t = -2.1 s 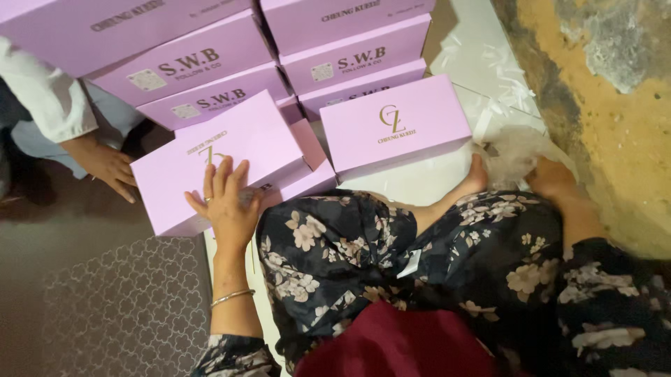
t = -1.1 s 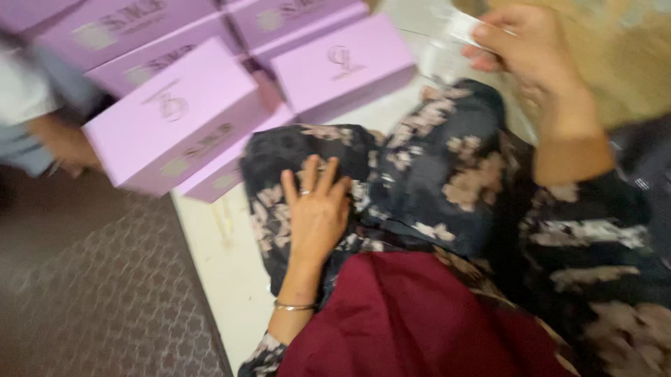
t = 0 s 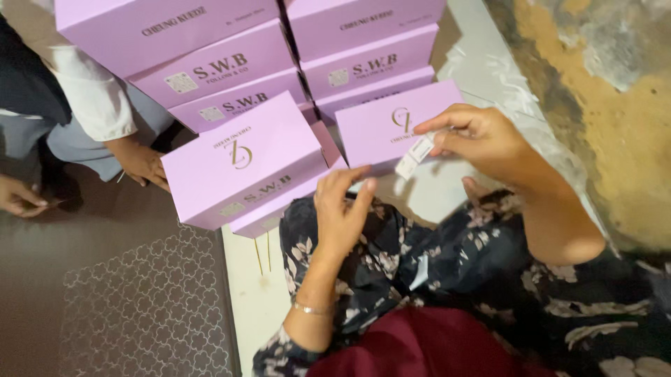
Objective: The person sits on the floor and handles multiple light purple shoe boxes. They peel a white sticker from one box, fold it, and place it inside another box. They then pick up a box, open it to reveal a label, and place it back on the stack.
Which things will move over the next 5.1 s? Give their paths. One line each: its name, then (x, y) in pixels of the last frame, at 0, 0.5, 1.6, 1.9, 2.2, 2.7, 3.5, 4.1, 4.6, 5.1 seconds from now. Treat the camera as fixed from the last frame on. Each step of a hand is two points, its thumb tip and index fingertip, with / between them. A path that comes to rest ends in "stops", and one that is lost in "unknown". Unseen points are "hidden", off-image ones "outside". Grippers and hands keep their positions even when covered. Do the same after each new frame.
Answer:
white printed sticker label: (416, 155) (384, 133) (392, 143) (390, 144) (391, 146) (392, 143) (400, 134) (398, 134) (400, 130) (396, 127)
left hand: (375, 186)/(369, 171) (384, 123)/(383, 119) (390, 147)/(391, 139) (391, 141)/(393, 137) (391, 141)/(392, 139) (393, 141)/(394, 140) (389, 141)/(389, 134) (390, 139)/(389, 138) (379, 136)/(388, 143) (385, 143)/(392, 146)
right hand: (434, 139)/(418, 129) (398, 131)/(394, 110) (407, 127)/(403, 113) (403, 132)/(400, 122) (398, 137)/(402, 133) (400, 138)/(407, 135) (401, 132)/(400, 117) (398, 133)/(403, 134) (399, 129)/(402, 128) (396, 136)/(392, 126)

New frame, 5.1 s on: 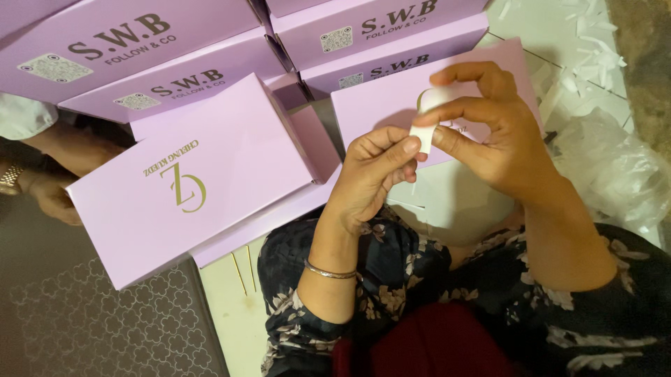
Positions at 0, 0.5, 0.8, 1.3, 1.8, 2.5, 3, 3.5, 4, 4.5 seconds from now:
white printed sticker label: (426, 120) (397, 92) (395, 95) (412, 157) (431, 144) (438, 137) (443, 150) (443, 159) (439, 161) (438, 146)
left hand: (406, 141)/(416, 144) (413, 136)/(410, 135) (414, 136)/(408, 137) (414, 155)/(408, 156) (406, 156)/(410, 142) (406, 143)/(410, 142) (414, 161)/(413, 160) (420, 167)/(417, 165) (420, 177)/(414, 174) (433, 179)/(422, 178)
right hand: (426, 139)/(421, 123) (425, 137)/(433, 126) (424, 138)/(432, 127) (436, 137)/(421, 127) (426, 153)/(414, 130) (427, 145)/(428, 137) (432, 162)/(435, 159) (437, 169)/(445, 168) (442, 172)/(465, 133) (443, 188)/(456, 177)

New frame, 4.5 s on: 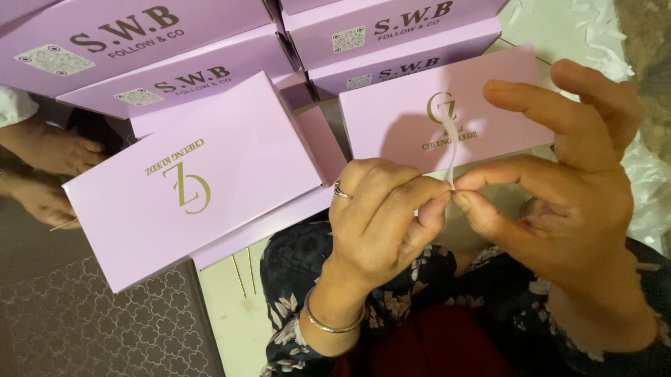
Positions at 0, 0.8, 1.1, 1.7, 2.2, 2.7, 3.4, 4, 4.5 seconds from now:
white printed sticker label: (452, 152) (419, 149) (416, 152) (436, 146) (436, 177) (460, 171) (461, 199) (454, 208) (445, 149)
left hand: (446, 186)/(435, 184) (444, 190)/(434, 184) (443, 192)/(429, 188) (433, 185)/(436, 189) (437, 182)/(428, 171) (423, 175)/(426, 167) (437, 200)/(444, 199) (435, 210)/(443, 210) (428, 187)/(421, 188)
right hand: (454, 195)/(469, 184) (449, 189)/(464, 185) (452, 190)/(449, 184) (451, 196)/(450, 183) (475, 176)/(469, 174) (468, 157)/(458, 150) (465, 209)/(454, 188) (471, 210)/(444, 181) (474, 181)/(493, 166)

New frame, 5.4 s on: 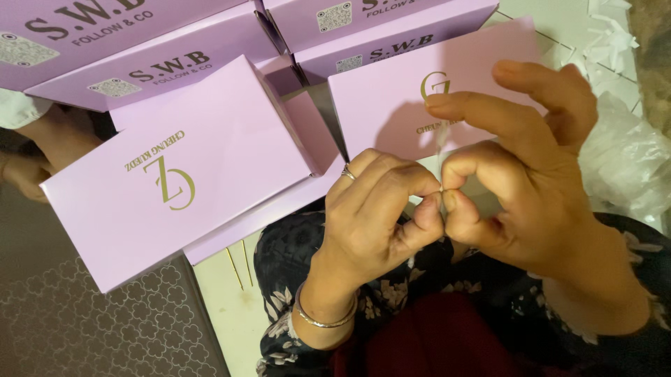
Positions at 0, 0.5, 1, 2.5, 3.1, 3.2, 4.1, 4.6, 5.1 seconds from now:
white printed sticker label: (440, 155) (434, 152) (422, 135) (458, 145) (437, 146) (437, 148) (434, 156) (426, 154) (437, 146)
left hand: (440, 185)/(428, 187) (439, 186)/(425, 180) (427, 182)/(418, 178) (435, 189)/(428, 184) (437, 185)/(424, 183) (439, 185)/(426, 183) (436, 189)/(422, 187) (429, 186)/(417, 179) (415, 185)/(407, 184)
right hand: (439, 184)/(463, 185) (443, 192)/(454, 181) (451, 192)/(456, 177) (449, 190)/(462, 177) (434, 182)/(458, 181) (434, 185)/(457, 185) (437, 197)/(449, 193) (437, 183)/(453, 188) (466, 186)/(460, 160)

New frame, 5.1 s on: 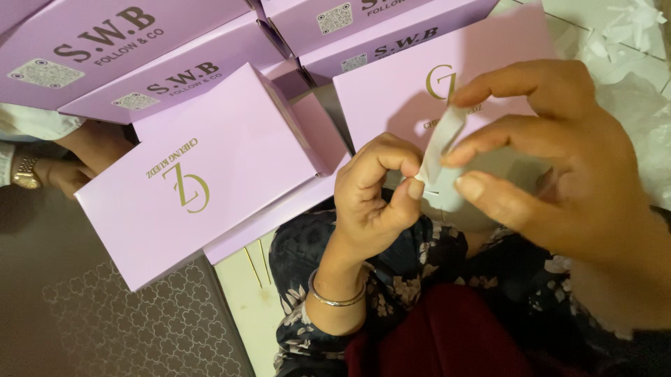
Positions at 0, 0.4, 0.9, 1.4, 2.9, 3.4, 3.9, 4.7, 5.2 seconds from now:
white printed sticker label: (441, 140) (471, 149) (450, 117) (430, 89) (449, 94) (424, 107) hidden hidden hidden
left hand: (421, 180)/(414, 180) (410, 171)/(422, 165) (409, 158)/(408, 156) (427, 163)/(418, 154) (429, 165)/(427, 165) (393, 151)/(396, 159) (409, 154)/(426, 162) (442, 175)/(432, 179) (432, 161)/(422, 170)
right hand: (472, 180)/(464, 154) (470, 143)/(473, 67) (470, 128)/(498, 93) (447, 169)/(457, 153) (460, 153)/(476, 145) (521, 107)/(527, 106) (470, 151)/(479, 91) (456, 126)/(467, 111) (446, 130)/(457, 119)

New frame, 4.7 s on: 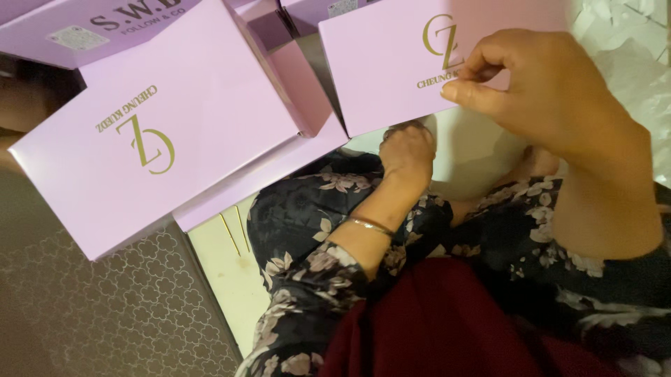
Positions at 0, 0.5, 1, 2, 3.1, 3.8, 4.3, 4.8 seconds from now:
white printed sticker label: hidden hidden hidden (486, 90) (446, 75) (466, 94) (433, 117) (421, 97)
left hand: (429, 144)/(418, 148) (419, 129)/(408, 138) (464, 147)/(468, 130) (419, 114)/(424, 102) (442, 129)/(434, 119) (431, 131)/(427, 118) (424, 126)/(423, 117) (429, 136)/(427, 120)
right hand: (451, 88)/(463, 73) (441, 92)/(453, 80) (469, 99)/(459, 64) (497, 86)/(500, 73) (450, 118)/(473, 120) (466, 121)/(485, 113) (442, 126)/(460, 105) (446, 129)/(458, 114)

